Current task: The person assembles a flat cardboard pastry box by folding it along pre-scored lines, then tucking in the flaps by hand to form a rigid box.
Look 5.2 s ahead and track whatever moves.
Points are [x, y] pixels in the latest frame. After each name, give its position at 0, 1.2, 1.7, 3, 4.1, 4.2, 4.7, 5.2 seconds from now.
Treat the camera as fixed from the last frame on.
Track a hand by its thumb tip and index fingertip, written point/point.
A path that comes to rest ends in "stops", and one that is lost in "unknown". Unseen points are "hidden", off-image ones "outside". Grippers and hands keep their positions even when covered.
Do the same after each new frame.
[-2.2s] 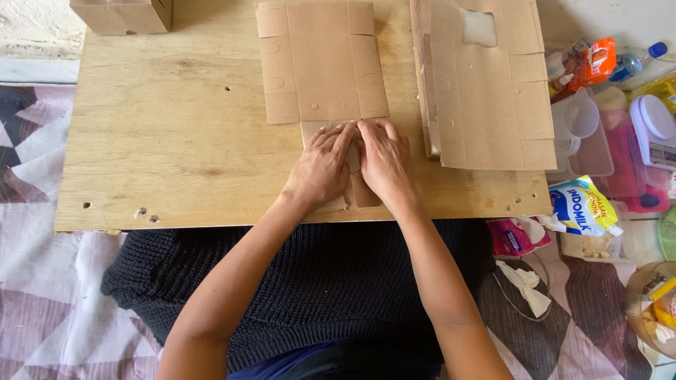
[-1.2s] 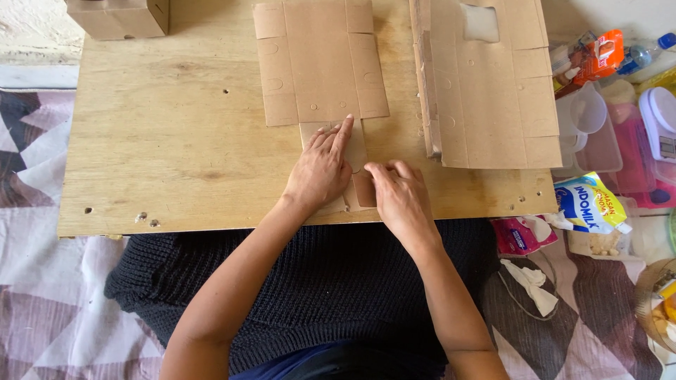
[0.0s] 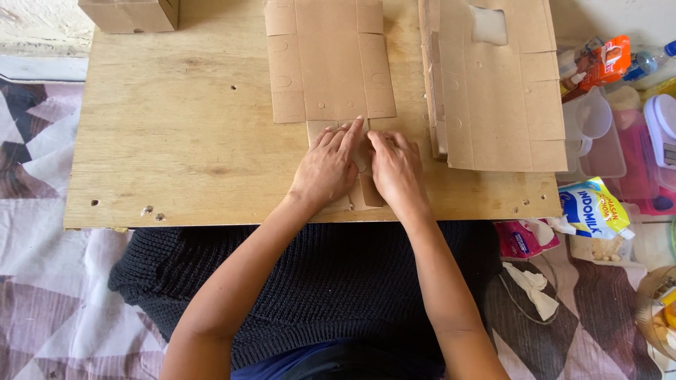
right hand: [377, 152]/[367, 137] [374, 151]/[363, 135] [363, 141]/[361, 127] [370, 138]/[365, 120] [373, 148]/[361, 126] [366, 147]/[360, 128] [373, 169]/[369, 147] [371, 155]/[366, 133]

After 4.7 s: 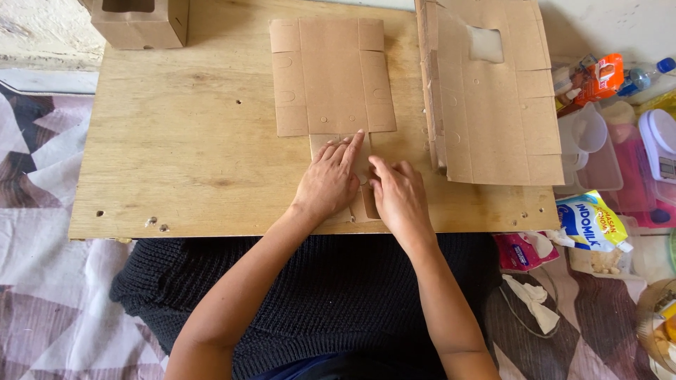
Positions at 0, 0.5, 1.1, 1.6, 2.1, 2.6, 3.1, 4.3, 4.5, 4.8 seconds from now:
brown cardboard pastry box blank with window: [337, 117] [338, 118] [336, 115] [337, 115] [337, 117] [333, 114] [332, 117] [295, 122] [261, 127] [267, 125]
left hand: [351, 177]/[361, 129] [351, 175]/[361, 130] [349, 175]/[360, 128] [347, 176]/[356, 125] [348, 176]/[359, 128] [340, 151]/[341, 114] [271, 109]/[247, 84] [255, 134]/[254, 138] [217, 147]/[215, 149] [255, 167]/[258, 169]
right hand: [375, 181]/[370, 159] [372, 168]/[367, 146] [373, 175]/[368, 154] [365, 166]/[360, 144] [357, 162]/[354, 136] [344, 166]/[346, 143] [344, 164]/[346, 146] [375, 159]/[368, 146] [377, 164]/[370, 151] [400, 165]/[396, 148]

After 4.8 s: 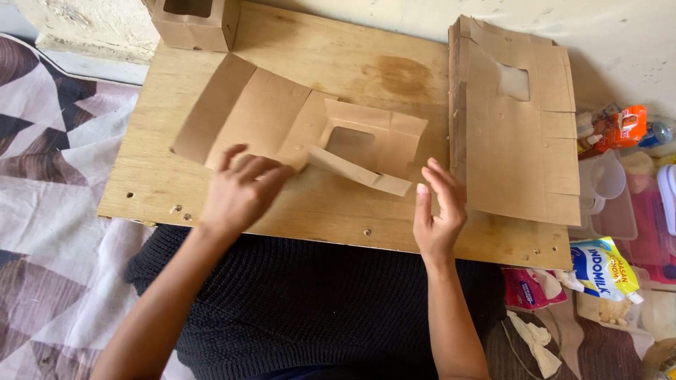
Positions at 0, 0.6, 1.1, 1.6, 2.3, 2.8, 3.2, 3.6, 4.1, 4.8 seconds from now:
brown cardboard pastry box blank with window: [304, 129] [346, 141] [347, 147] [348, 146] [340, 142] [333, 137] [333, 137] [343, 133] stops
left hand: [287, 167]/[289, 169] [349, 189]/[350, 186] [340, 195]/[342, 191] [332, 183]/[330, 177] [323, 169]/[320, 170] [327, 162]/[314, 143] [320, 155]/[321, 149] [322, 109]/[323, 92] [333, 117]/[323, 92] [331, 112]/[334, 109]
right hand: [424, 183]/[423, 166] [364, 194]/[356, 178] [364, 197]/[354, 187] [359, 182]/[354, 167] [341, 173]/[336, 151] [341, 175]/[334, 166] [333, 175]/[334, 169] [323, 177]/[336, 170] stops

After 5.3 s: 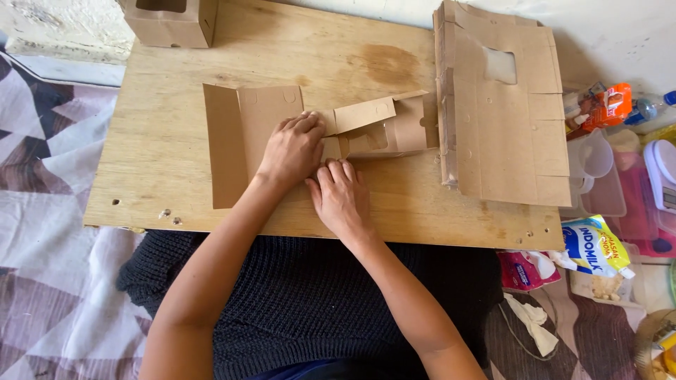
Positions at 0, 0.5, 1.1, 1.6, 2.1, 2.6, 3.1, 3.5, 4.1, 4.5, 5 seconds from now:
left hand: [321, 138]/[322, 131] [329, 136]/[321, 128] [337, 139]/[332, 117] [336, 136]/[329, 125] [333, 138]/[328, 132] [333, 139]/[328, 134] [327, 139]/[327, 137] [295, 153]/[306, 134] [257, 203]/[236, 178] [236, 197]/[243, 178] [248, 199]/[244, 184]
right hand: [309, 179]/[321, 173] [313, 187]/[322, 176] [317, 189]/[324, 182] [317, 188]/[322, 180] [320, 185]/[327, 173] [336, 161]/[333, 143] [335, 151]/[335, 126] [326, 155]/[335, 128] [307, 203]/[303, 194] [301, 211]/[301, 184] [320, 182]/[306, 173]

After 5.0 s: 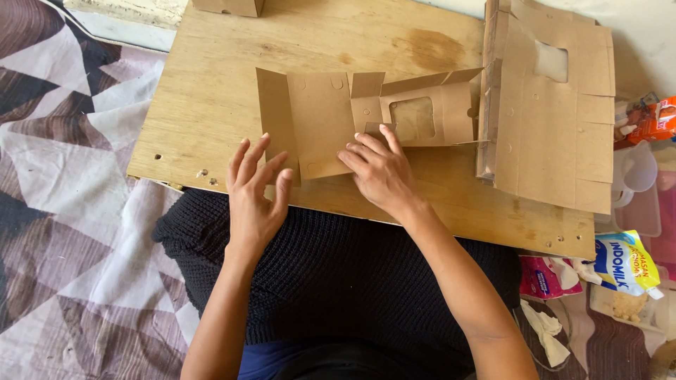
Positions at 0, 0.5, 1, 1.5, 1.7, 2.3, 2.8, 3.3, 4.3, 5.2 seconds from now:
left hand: [289, 170]/[286, 155] [303, 167]/[298, 155] [293, 134]/[293, 135] [302, 128]/[294, 105] [316, 149]/[322, 138] [325, 159]/[328, 148] [319, 158]/[332, 149] [321, 155]/[326, 136] [309, 156]/[315, 151] [297, 70]/[282, 71]
right hand: [354, 164]/[342, 154] [351, 154]/[342, 149] [338, 140]/[339, 131] [334, 136]/[333, 113] [334, 138]/[336, 117] [355, 117]/[344, 113] [340, 164]/[337, 149] [331, 157]/[332, 154] [338, 161]/[325, 144] [325, 151]/[327, 134]

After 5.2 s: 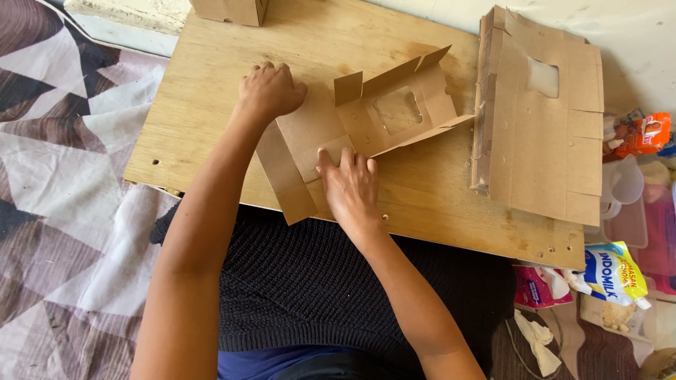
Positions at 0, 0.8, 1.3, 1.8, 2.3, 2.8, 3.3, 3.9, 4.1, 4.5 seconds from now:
brown cardboard pastry box blank with window: [358, 128] [359, 127] [359, 129] [356, 128] [356, 129] [361, 130] [360, 134] [360, 132] [353, 117] [356, 104]
left hand: [295, 84]/[280, 84] [314, 136]/[309, 132] [305, 138]/[308, 138] [315, 143]/[321, 123] [310, 146]/[310, 132] [311, 148]/[311, 134] [310, 150]/[310, 135] [307, 163]/[312, 144] [316, 190]/[323, 169] [277, 195]/[277, 165]
right hand: [323, 165]/[325, 147] [324, 167]/[322, 159] [333, 173]/[322, 147] [331, 155]/[318, 142] [322, 151]/[312, 122] [333, 151]/[315, 121] [332, 179]/[319, 144] [326, 176]/[327, 156] [331, 171]/[327, 157] [339, 162]/[338, 147]

